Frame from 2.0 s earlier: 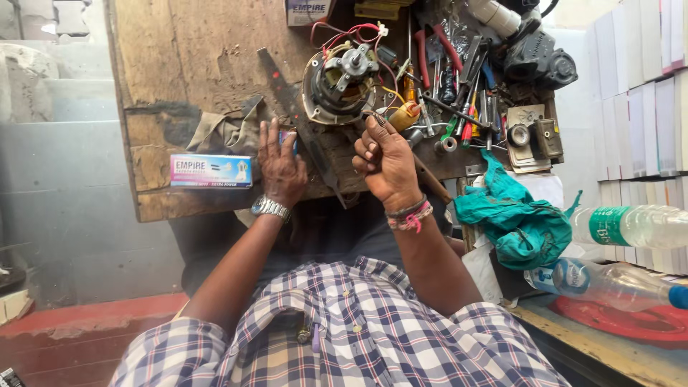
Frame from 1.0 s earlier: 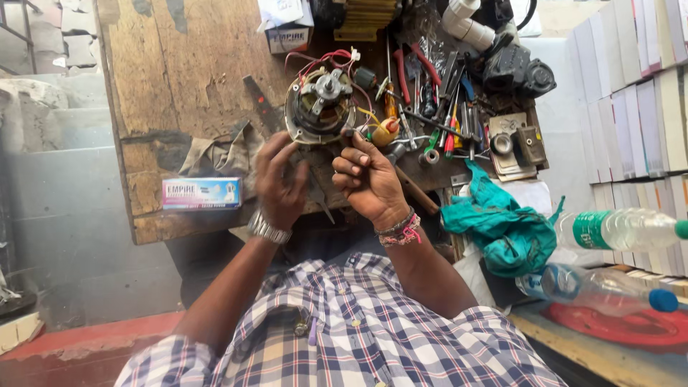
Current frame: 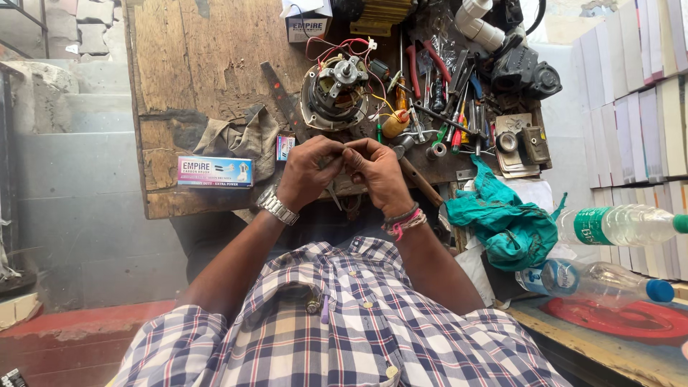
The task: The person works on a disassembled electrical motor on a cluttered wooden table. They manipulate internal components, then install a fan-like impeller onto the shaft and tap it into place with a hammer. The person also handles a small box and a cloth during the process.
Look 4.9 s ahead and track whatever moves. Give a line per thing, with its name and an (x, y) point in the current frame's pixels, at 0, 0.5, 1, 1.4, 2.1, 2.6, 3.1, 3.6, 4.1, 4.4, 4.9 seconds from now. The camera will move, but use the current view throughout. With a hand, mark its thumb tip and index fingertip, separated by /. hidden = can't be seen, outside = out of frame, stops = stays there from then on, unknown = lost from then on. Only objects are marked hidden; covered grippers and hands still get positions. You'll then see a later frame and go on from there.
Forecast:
electric motor with wires: (337, 92) (337, 92) (334, 91) (335, 91) (333, 92) (334, 91) (333, 91) (331, 93) (353, 91) (356, 87) (361, 88)
small carbon brush with spring: (344, 152) (319, 114) (312, 90) (311, 92) (309, 99) (313, 97) hidden hidden hidden hidden hidden
left hand: (344, 160)/(343, 151) (318, 121)/(319, 116) (309, 93)/(307, 87) (309, 97)/(307, 90) (314, 103)/(301, 81) (309, 100)/(309, 96) (304, 95)/(300, 87) (301, 120)/(290, 85) (334, 131)/(332, 110) (335, 100)/(350, 82) (345, 95)/(355, 88)
right hand: (349, 152)/(346, 149) (346, 135)/(348, 129) (334, 110)/(337, 81) (334, 107)/(337, 83) (335, 108)/(338, 87) (335, 108)/(338, 88) (332, 108)/(338, 86) (326, 104)/(342, 76) (367, 101)/(355, 76) (357, 109)/(364, 88) (352, 111)/(354, 101)

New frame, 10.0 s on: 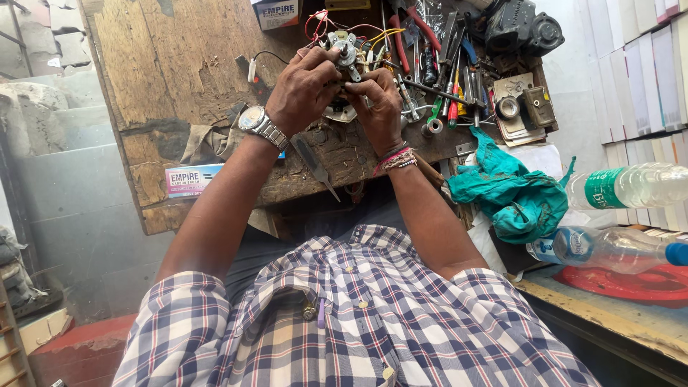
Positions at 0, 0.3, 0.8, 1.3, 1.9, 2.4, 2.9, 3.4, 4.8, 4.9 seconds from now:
right hand: (345, 91)/(349, 85) (346, 92)/(346, 84) (353, 95)/(357, 81) (352, 93)/(352, 79) (357, 93)/(359, 84) (344, 94)/(349, 86) (345, 92)/(349, 86) (345, 91)/(343, 70) (342, 96)/(346, 86) (342, 94)/(347, 86)

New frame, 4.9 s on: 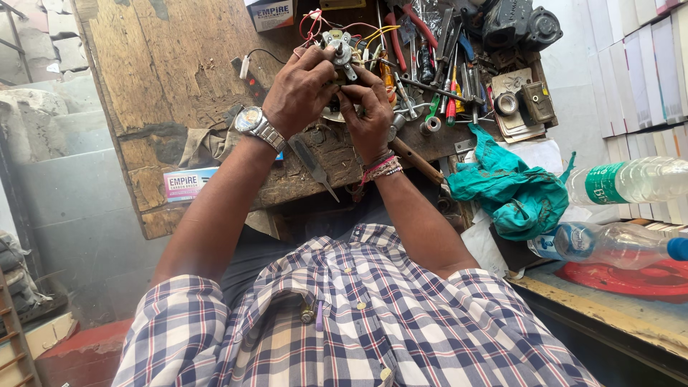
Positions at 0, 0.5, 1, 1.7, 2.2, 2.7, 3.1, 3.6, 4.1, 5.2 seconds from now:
left hand: (335, 87)/(331, 76) (331, 91)/(330, 76) (332, 90)/(330, 75) (336, 96)/(333, 76) (336, 91)/(332, 75) (336, 94)/(334, 77) (340, 91)/(335, 75) (336, 91)/(336, 74) (326, 113)/(319, 98) (324, 78)/(324, 77)

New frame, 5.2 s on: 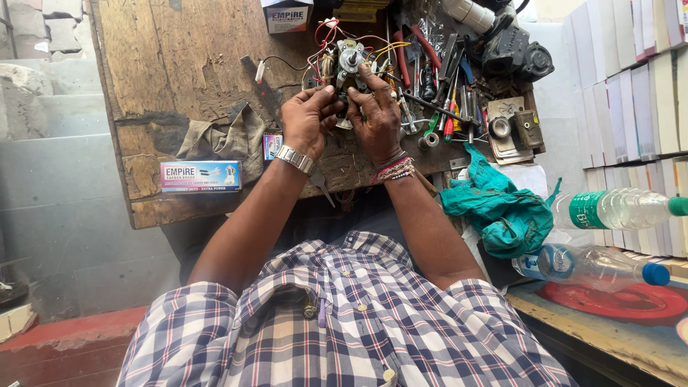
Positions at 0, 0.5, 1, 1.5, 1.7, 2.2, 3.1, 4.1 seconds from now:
electric motor with wires: (343, 77) (343, 78) (343, 79) (344, 77) (340, 81) (333, 85) (312, 82) (318, 75)
small oil bottle with red nozzle: (391, 111) (391, 111) (391, 111) (391, 111) (391, 111) (391, 111) (374, 129) (370, 139)
left hand: (328, 88)/(327, 87) (325, 87)/(326, 89) (333, 91)/(332, 94) (335, 92)/(332, 95) (315, 108)/(307, 108) (311, 115)/(301, 109) (339, 54)/(349, 32) (285, 58)/(290, 64)

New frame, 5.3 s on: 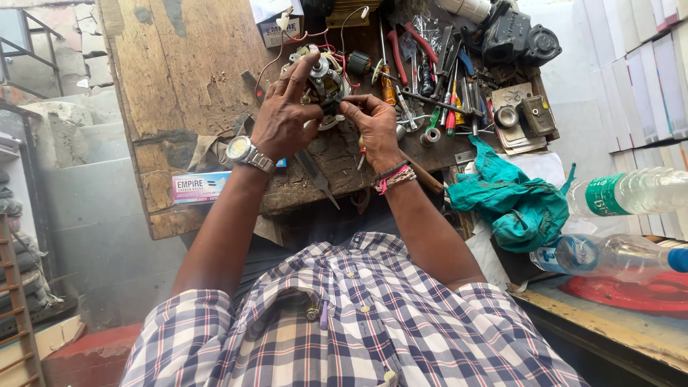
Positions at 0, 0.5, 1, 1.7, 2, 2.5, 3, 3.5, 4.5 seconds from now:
small brass clip: (339, 100) (338, 96) (350, 91) (346, 100) (338, 101) (338, 98) (336, 96) (337, 95) hidden
left hand: (314, 120)/(317, 121) (316, 121)/(321, 119) (318, 128)/(318, 121) (330, 110)/(320, 104) (329, 106)/(318, 104) (332, 106)/(317, 104) (328, 103)/(317, 102) (328, 113)/(316, 105) (321, 107)/(316, 105)
right hand: (342, 106)/(343, 99) (340, 103)/(341, 98) (350, 98)/(354, 94) (347, 106)/(350, 98) (341, 108)/(344, 100) (343, 107)/(342, 98) (341, 104)/(339, 95) (337, 102)/(341, 94) (336, 100)/(340, 82)

